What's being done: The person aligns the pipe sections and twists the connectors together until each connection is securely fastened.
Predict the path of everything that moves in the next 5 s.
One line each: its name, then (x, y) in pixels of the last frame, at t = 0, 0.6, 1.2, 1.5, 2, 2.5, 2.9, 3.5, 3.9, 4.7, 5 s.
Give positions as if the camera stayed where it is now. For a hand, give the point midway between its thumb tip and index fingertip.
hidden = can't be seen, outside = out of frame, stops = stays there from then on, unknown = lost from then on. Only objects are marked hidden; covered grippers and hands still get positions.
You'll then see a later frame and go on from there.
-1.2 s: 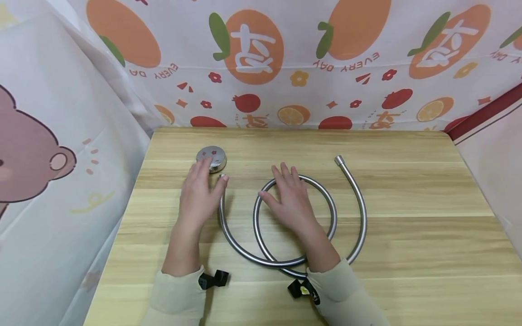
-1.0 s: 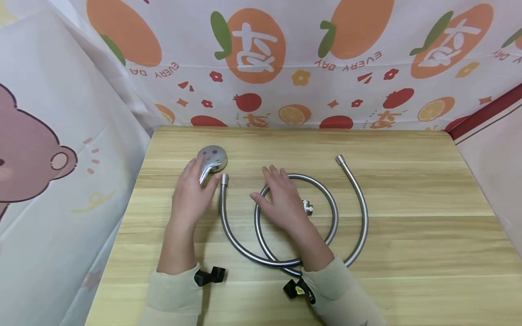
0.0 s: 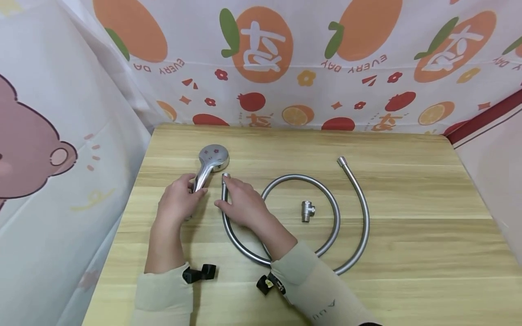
chrome handheld shower head: (206, 169) (207, 169) (204, 164) (199, 157) (183, 149) (189, 139) (190, 134) (187, 135) (177, 134) (187, 133) (195, 132)
flexible metal shower hose: (297, 177) (297, 177) (296, 177) (296, 177) (295, 177) (290, 171) (277, 170) (271, 169) (266, 161) stops
left hand: (186, 182) (188, 188) (189, 186) (186, 179) (179, 166) (183, 152) (183, 147) (182, 148) (181, 150) (187, 149) (190, 149)
right hand: (205, 187) (202, 196) (208, 198) (208, 193) (214, 183) (216, 174) (206, 179) (200, 183) (196, 183) stops

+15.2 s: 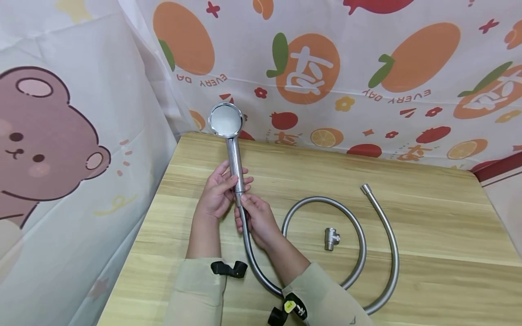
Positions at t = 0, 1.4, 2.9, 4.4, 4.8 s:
chrome handheld shower head: (233, 146) (232, 148) (221, 152) (235, 150) (236, 150)

